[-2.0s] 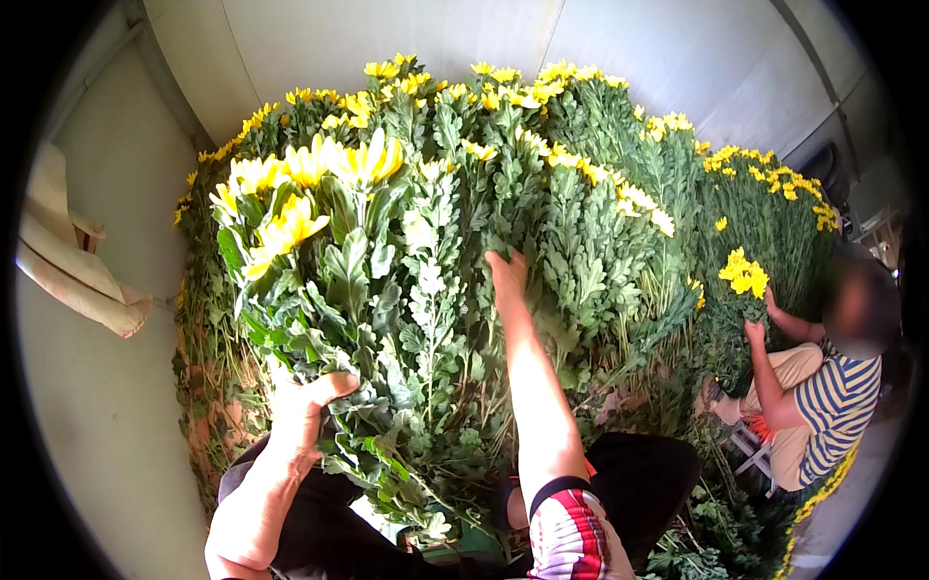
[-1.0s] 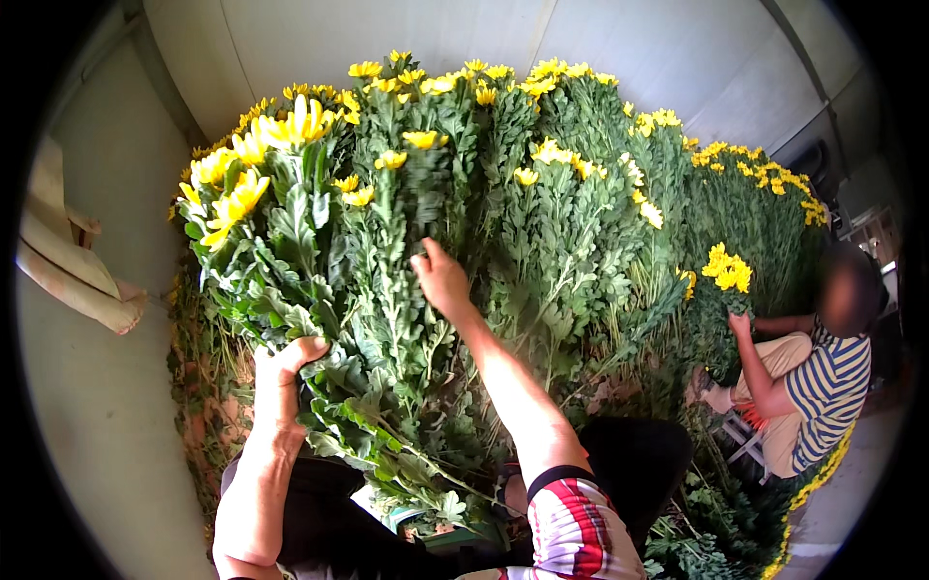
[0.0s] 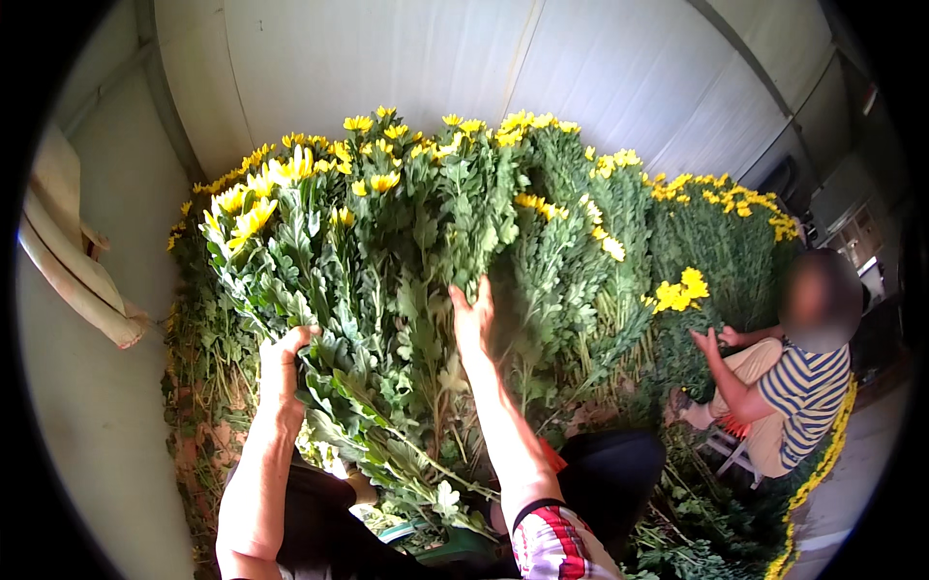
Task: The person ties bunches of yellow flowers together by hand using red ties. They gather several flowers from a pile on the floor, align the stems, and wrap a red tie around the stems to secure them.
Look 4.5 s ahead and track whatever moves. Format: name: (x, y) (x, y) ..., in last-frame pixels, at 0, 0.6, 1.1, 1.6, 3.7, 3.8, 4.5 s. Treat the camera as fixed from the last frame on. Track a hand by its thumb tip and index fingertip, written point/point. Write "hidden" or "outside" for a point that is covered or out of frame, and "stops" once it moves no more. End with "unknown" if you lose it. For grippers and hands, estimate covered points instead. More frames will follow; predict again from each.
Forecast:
bunch of yellow flowers: (283, 290) (286, 297) (313, 303) (311, 310) (354, 295) (358, 296) (325, 317)
yellow flower stem: hidden (564, 314) (551, 285) (518, 285) hidden hidden hidden
left hand: (304, 332)/(309, 329) (306, 339)/(303, 332) (333, 342)/(328, 332) (335, 345)/(330, 336) (371, 346)/(360, 325) (378, 348)/(362, 324) (350, 360)/(337, 340)
right hand: (449, 287)/(483, 276) (515, 372)/(532, 369) (523, 347)/(540, 325) (471, 326)/(494, 312) (397, 399)/(396, 379) (394, 400)/(393, 383) (507, 305)/(517, 295)

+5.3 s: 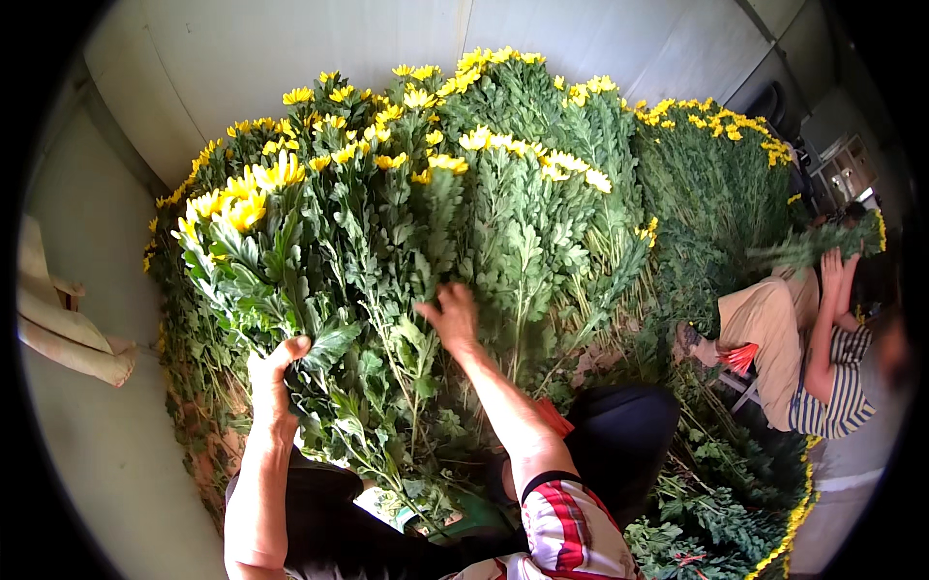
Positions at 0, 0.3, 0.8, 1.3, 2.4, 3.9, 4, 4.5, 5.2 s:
bunch of yellow flowers: (273, 302) (276, 301) (279, 302) (286, 294) (309, 320) (279, 308) (269, 315) (269, 320) (285, 301)
yellow flower stem: hidden (540, 239) (519, 223) (365, 288) hidden hidden hidden hidden hidden
pair of yellow flower stems: hidden hidden hidden hidden hidden (557, 267) (551, 265) (410, 250) (357, 271)
left hand: (300, 341)/(292, 333) (305, 347)/(298, 339) (310, 340)/(306, 335) (326, 317)/(317, 303) (341, 386)/(333, 355) (307, 365)/(298, 341) (301, 366)/(296, 348) (302, 340)/(297, 332) (286, 327)/(304, 310)
right hand: (422, 307)/(439, 286) (527, 276)/(541, 252) (524, 269)/(526, 256) (417, 371)/(413, 349) (313, 319)/(320, 294) (520, 319)/(531, 314) (522, 319)/(531, 312) (438, 388)/(434, 406) (393, 416)/(402, 426)

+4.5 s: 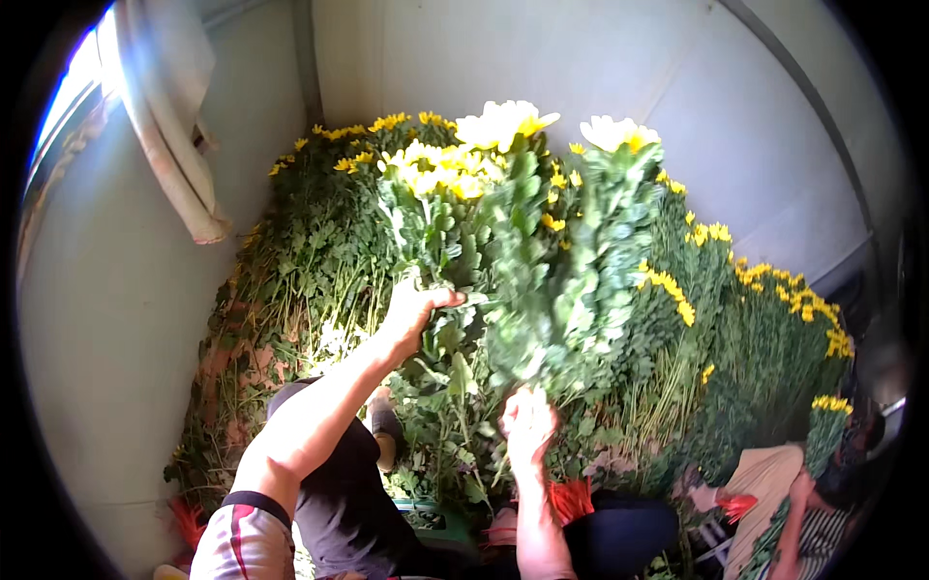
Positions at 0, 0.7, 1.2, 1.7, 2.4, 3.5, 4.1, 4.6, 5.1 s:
bunch of yellow flowers: (438, 268) (461, 263) (461, 265) (466, 265) (351, 259) (446, 262) (639, 209) (485, 431) (445, 448)
pair of yellow flower stems: (559, 283) (520, 275) hidden hidden hidden hidden hidden hidden hidden
left hand: (456, 297)/(453, 290) (452, 281)/(469, 278) (448, 274)/(465, 276) (464, 301)/(480, 285) (374, 285)/(382, 291) (436, 301)/(449, 303) (627, 316)/(627, 225) (444, 466)/(475, 392) (410, 478)/(426, 425)
right hand: (523, 392)/(509, 406) (479, 395)/(475, 408) (457, 416)/(490, 411) (467, 408)/(486, 354) (698, 327)/(698, 328) (495, 377)/(497, 395) (564, 379)/(561, 394) (391, 468)/(379, 474) (585, 541)/(596, 513)

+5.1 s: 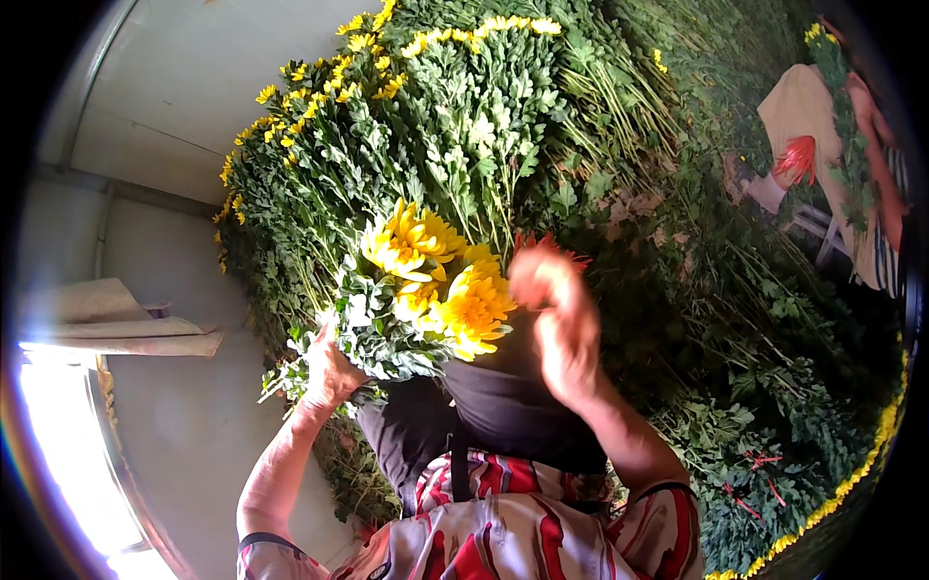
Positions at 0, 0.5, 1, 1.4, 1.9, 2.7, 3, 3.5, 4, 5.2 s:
bunch of yellow flowers: (389, 319) (396, 324) (408, 325) (398, 325) (396, 331) (434, 310) (417, 312) (343, 325) (390, 330) (307, 321)
left hand: (383, 363)/(357, 314) (380, 394)/(349, 308) (410, 366)/(382, 291) (415, 361)/(385, 286) (406, 393)/(382, 285) (402, 363)/(395, 310) (393, 348)/(360, 295) (337, 378)/(321, 333) (385, 389)/(369, 353) (327, 366)/(323, 350)
right hand: (509, 325)/(508, 282) (467, 310)/(487, 210) (495, 338)/(523, 200) (463, 311)/(488, 259) (484, 362)/(498, 316) (365, 423)/(326, 346) (382, 420)/(366, 362) (379, 385)/(371, 358) (394, 371)/(380, 348) (498, 339)/(491, 325)

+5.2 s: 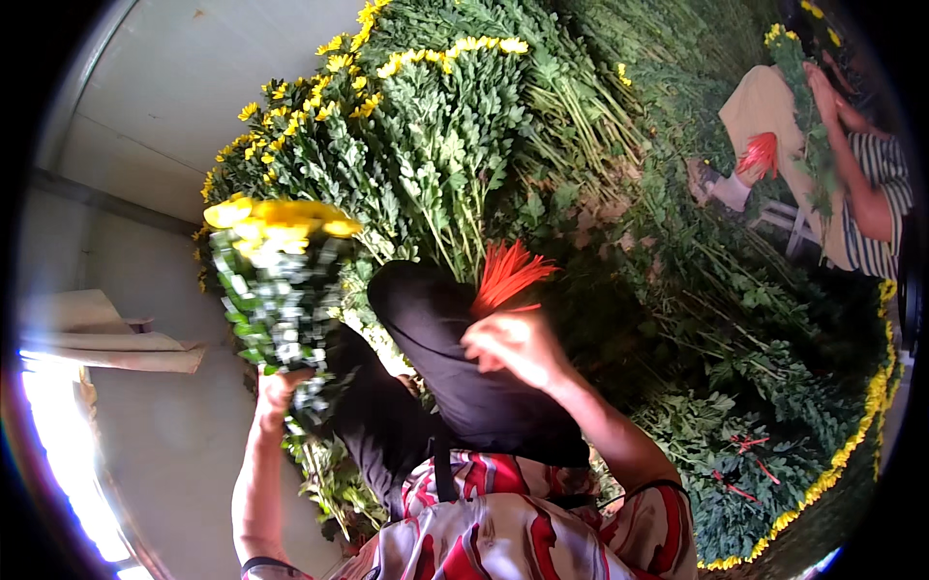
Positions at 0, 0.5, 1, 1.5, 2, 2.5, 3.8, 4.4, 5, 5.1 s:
bunch of yellow flowers: (290, 333) (297, 341) (235, 330) (382, 318) (374, 354) (371, 357) (370, 350) (368, 369) stops
red tie: hidden (502, 270) (332, 297) (331, 386) (354, 305) (368, 352) (360, 327) (369, 366) (372, 355) (374, 354)
left hand: (311, 377)/(306, 361) (311, 396)/(316, 385) (277, 410)/(292, 403) (377, 339)/(369, 323) (373, 333)/(374, 327) (383, 344)/(378, 335) (337, 328)/(329, 324) (309, 326)/(314, 353) (344, 358)/(348, 357) (347, 360)/(352, 358)
right hand: (474, 339)/(467, 328) (490, 267)/(493, 267) (366, 325)/(355, 325) (312, 388)/(308, 382) (319, 273)/(325, 293) (333, 321)/(343, 324) (349, 323)/(349, 316) (384, 399)/(393, 395) (363, 345)/(370, 341) (364, 348)/(370, 346)

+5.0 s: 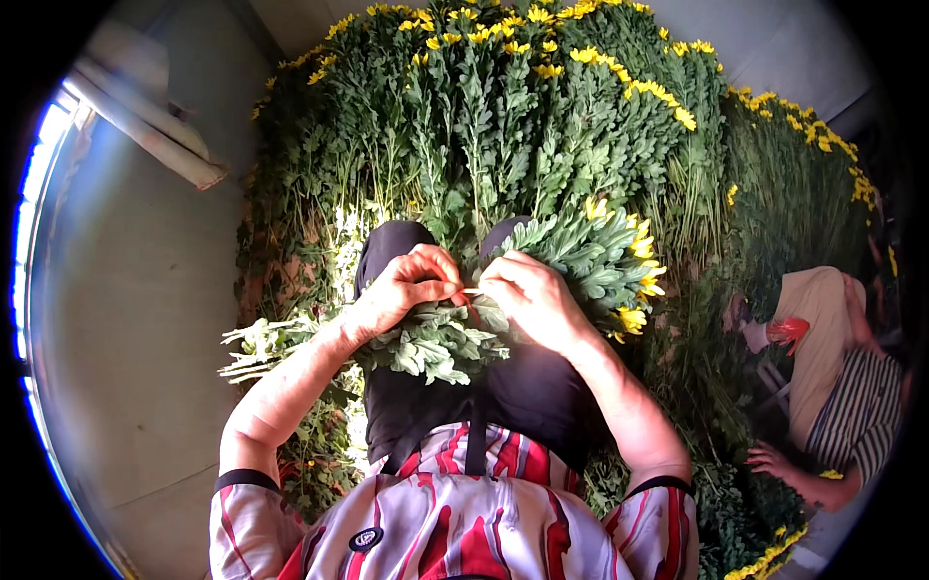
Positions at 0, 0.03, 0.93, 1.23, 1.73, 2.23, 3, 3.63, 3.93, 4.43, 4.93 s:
bunch of yellow flowers: (467, 307) (467, 307) (462, 306) (468, 305) (427, 306) (458, 305) (554, 274) (755, 481) (743, 476) hidden hidden
red tie: (464, 294) (467, 295) (471, 299) (476, 300) (493, 290) (534, 297) (466, 262) (745, 452) (745, 464) hidden hidden
left hand: (454, 285)/(457, 286) (456, 288)/(459, 289) (462, 282)/(469, 268) (463, 289)/(473, 279) (454, 360)/(456, 317) (292, 328)/(250, 277) (338, 268)/(344, 263) (415, 226)/(415, 215) (388, 204)/(385, 191) (379, 181)/(380, 155) (485, 213)/(482, 203)
right hand: (486, 285)/(489, 285) (487, 289)/(488, 289) (489, 279)/(485, 262) (491, 283)/(492, 274) (499, 294)/(494, 245) (523, 322)/(491, 271) (525, 274)/(522, 243) (756, 480)/(765, 470) (742, 495)/(754, 480) (717, 326)/(731, 305) (474, 189)/(494, 174)

